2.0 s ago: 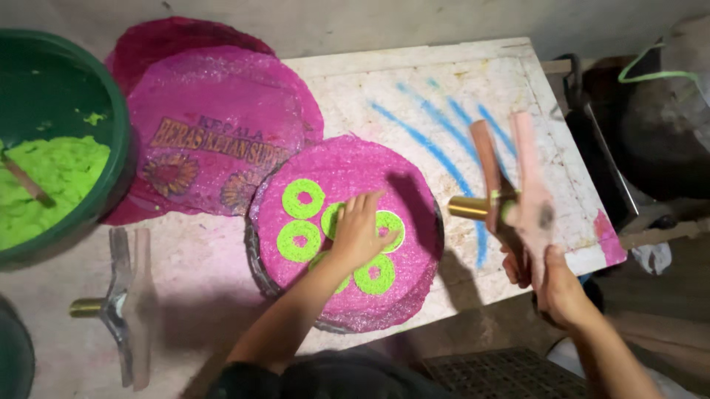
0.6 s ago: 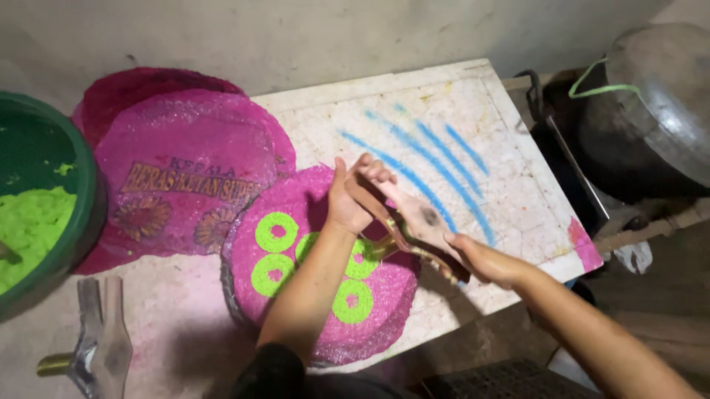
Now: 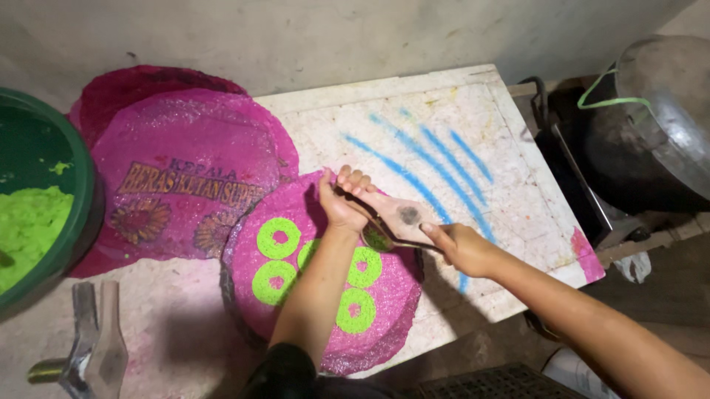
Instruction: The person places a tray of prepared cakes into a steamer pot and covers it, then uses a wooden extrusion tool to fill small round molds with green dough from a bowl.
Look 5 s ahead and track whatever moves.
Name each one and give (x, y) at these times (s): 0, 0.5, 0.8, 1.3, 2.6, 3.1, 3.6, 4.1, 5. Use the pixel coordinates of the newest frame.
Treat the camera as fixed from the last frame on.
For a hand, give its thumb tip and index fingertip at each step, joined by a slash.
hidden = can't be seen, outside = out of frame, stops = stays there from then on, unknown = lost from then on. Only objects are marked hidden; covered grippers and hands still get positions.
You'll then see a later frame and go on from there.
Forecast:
brown wooden dough press with brass nozzle: (399, 219) (389, 212) (410, 218) (515, 244) outside outside outside outside outside
thin white ring mold: (379, 233) (379, 233) (379, 233) (380, 226) (347, 215) stops
wooden spatula for green dough: (4, 258) (4, 258) (4, 258) (4, 258) (4, 258) (4, 258) (4, 258) outside outside
left hand: (326, 168)/(340, 182) (322, 155)/(332, 171) (349, 170)/(366, 175) (388, 250)/(375, 197) outside outside outside outside outside
right hand: (425, 225)/(438, 252) (413, 222)/(418, 235) (446, 227)/(453, 249) (539, 282)/(494, 285) outside outside outside outside outside

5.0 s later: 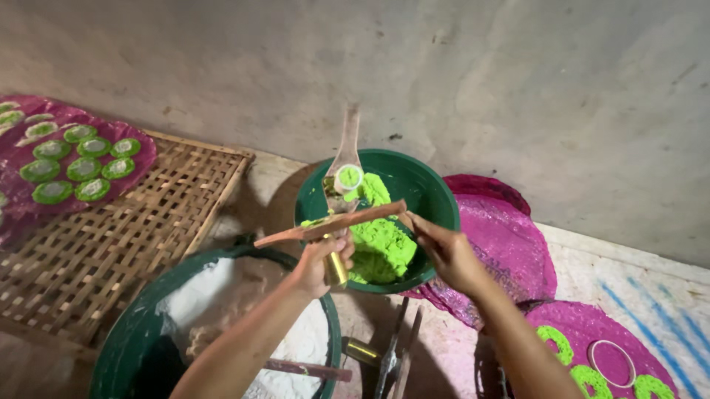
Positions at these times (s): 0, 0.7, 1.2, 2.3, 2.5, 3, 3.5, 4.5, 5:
brown wooden dough press with brass nozzle: (336, 214) (373, 226) (335, 229) (302, 204) (315, 202) (505, 386) outside outside outside
round tray with pink liner and green cakes: (593, 361) (593, 361) (593, 361) (593, 361) (593, 361) (593, 361) (593, 361) outside outside
wooden spatula for green dough: (408, 224) (402, 253) (380, 241) (389, 227) (387, 223) (386, 235) stops
left hand: (341, 245)/(345, 234) (363, 255)/(364, 216) (347, 252)/(342, 235) (316, 221)/(312, 206) (321, 236)/(321, 218) (476, 388)/(481, 361) outside outside/(501, 394) (619, 341)/(667, 342)
right hand: (419, 240)/(411, 214) (417, 262)/(407, 257) (427, 247)/(409, 236) (417, 243)/(405, 234) (408, 238)/(405, 211) outside/(577, 371) outside outside outside

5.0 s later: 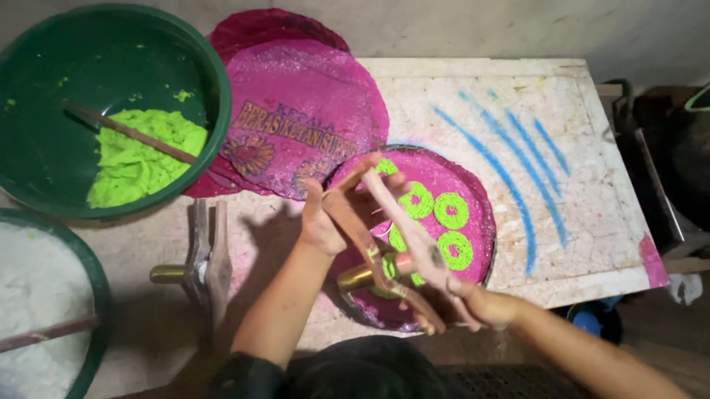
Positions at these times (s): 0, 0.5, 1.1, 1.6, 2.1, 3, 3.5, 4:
brown wooden dough press with brass nozzle: (402, 257) (391, 200) (370, 198) (365, 185) (426, 200) (478, 226) (349, 246) (348, 248)
thin white ring mold: (380, 222) (380, 222) (380, 222) (380, 222) (380, 222) (343, 253) stops
left hand: (311, 183)/(367, 163) (321, 160)/(330, 148) (298, 162)/(317, 160) (293, 135)/(311, 139) (356, 172)/(366, 159) (351, 280)/(335, 221) (258, 188)/(283, 201) (269, 196)/(292, 210)
right hand: (454, 276)/(419, 302) (442, 213)/(441, 253) (413, 215)/(429, 252) (398, 206)/(408, 229) (464, 219)/(457, 241) (505, 262)/(469, 259) (400, 237)/(416, 272) (396, 240)/(419, 264)

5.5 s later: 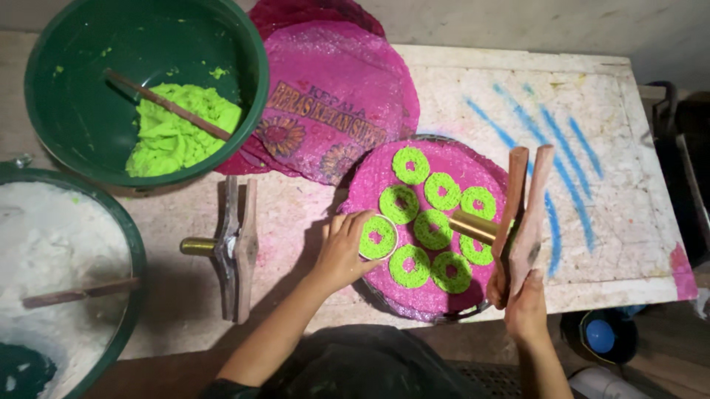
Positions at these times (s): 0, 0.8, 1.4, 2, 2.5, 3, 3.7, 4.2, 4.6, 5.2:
brown wooden dough press with brass nozzle: (516, 235) (311, 113) (327, 96) stops
gray-handled dough press with brass nozzle: (233, 248) (218, 228) (362, 216) (396, 215) (403, 197) (421, 176) (438, 144) (430, 140) (354, 128) (200, 392)
thin white ring mold: (376, 237) (288, 276) stops
left hand: (384, 261)/(372, 209) (253, 238)/(206, 206) (280, 156)/(309, 132) (317, 143)/(336, 163) (326, 111)/(345, 134) (355, 106)/(370, 126) (379, 67)/(390, 86) (364, 74)/(383, 93) (358, 191)/(362, 137) outside/(195, 385)
right hand: (542, 269)/(499, 275) (319, 141)/(334, 128) (396, 246)/(384, 248) (424, 226)/(426, 246) (438, 209)/(430, 211) (455, 184)/(456, 203) (477, 155)/(477, 177) (459, 155)/(458, 155) (407, 181)/(418, 160) outside/(237, 398)

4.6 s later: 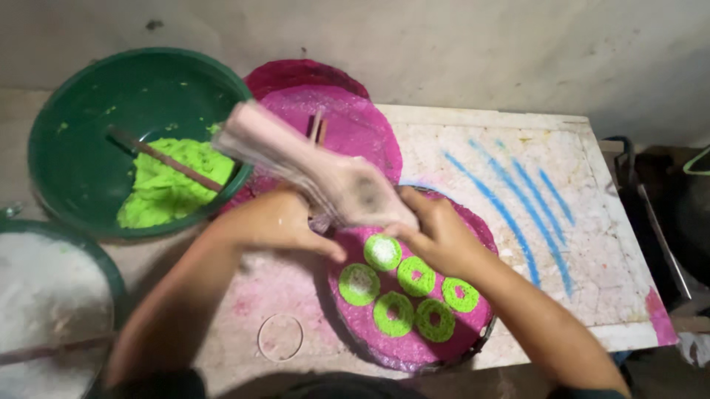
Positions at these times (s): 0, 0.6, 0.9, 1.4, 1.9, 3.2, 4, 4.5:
gray-handled dough press with brass nozzle: (338, 188) outside outside outside outside outside outside outside
wooden spatula for white dough: (55, 349) (55, 349) (55, 349) (34, 341) (13, 332) outside outside outside
left hand: (342, 248)/(346, 197) outside outside outside outside outside outside outside
right hand: (388, 238)/(399, 217) outside outside outside (15, 346)/outside outside outside outside

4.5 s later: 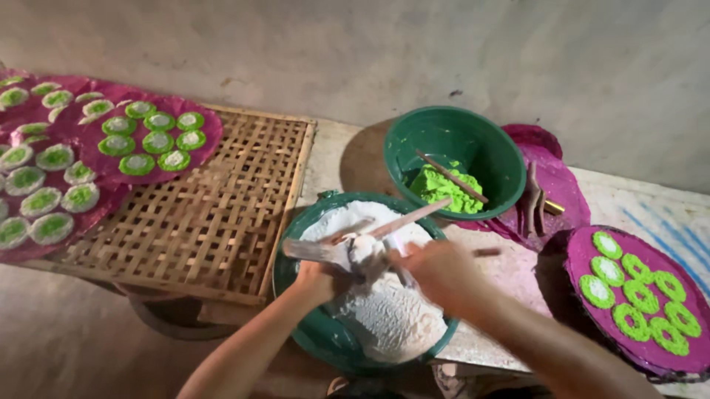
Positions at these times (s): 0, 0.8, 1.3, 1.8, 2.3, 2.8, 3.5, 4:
gray-handled dough press with brass nozzle: (357, 244) (318, 205) (325, 216) (344, 246) (322, 252) (342, 250) (317, 247) (303, 243)
wooden spatula for white dough: (444, 255) (396, 273) (394, 266) (418, 243) (459, 247) (437, 257) (436, 280) (424, 258)
left hand: (365, 272)/(361, 235) (335, 226)/(319, 200) (332, 228)/(308, 184) (349, 272)/(343, 239) (336, 268)/(329, 238) (357, 271)/(350, 236) (344, 257)/(330, 228) (334, 245)/(315, 212)
right hand: (426, 266)/(403, 257) (401, 286)/(394, 272) (392, 281)/(389, 266) (386, 265)/(375, 254) (429, 264)/(414, 251) (398, 271)/(385, 262) (406, 270)/(399, 262) (426, 271)/(416, 261)

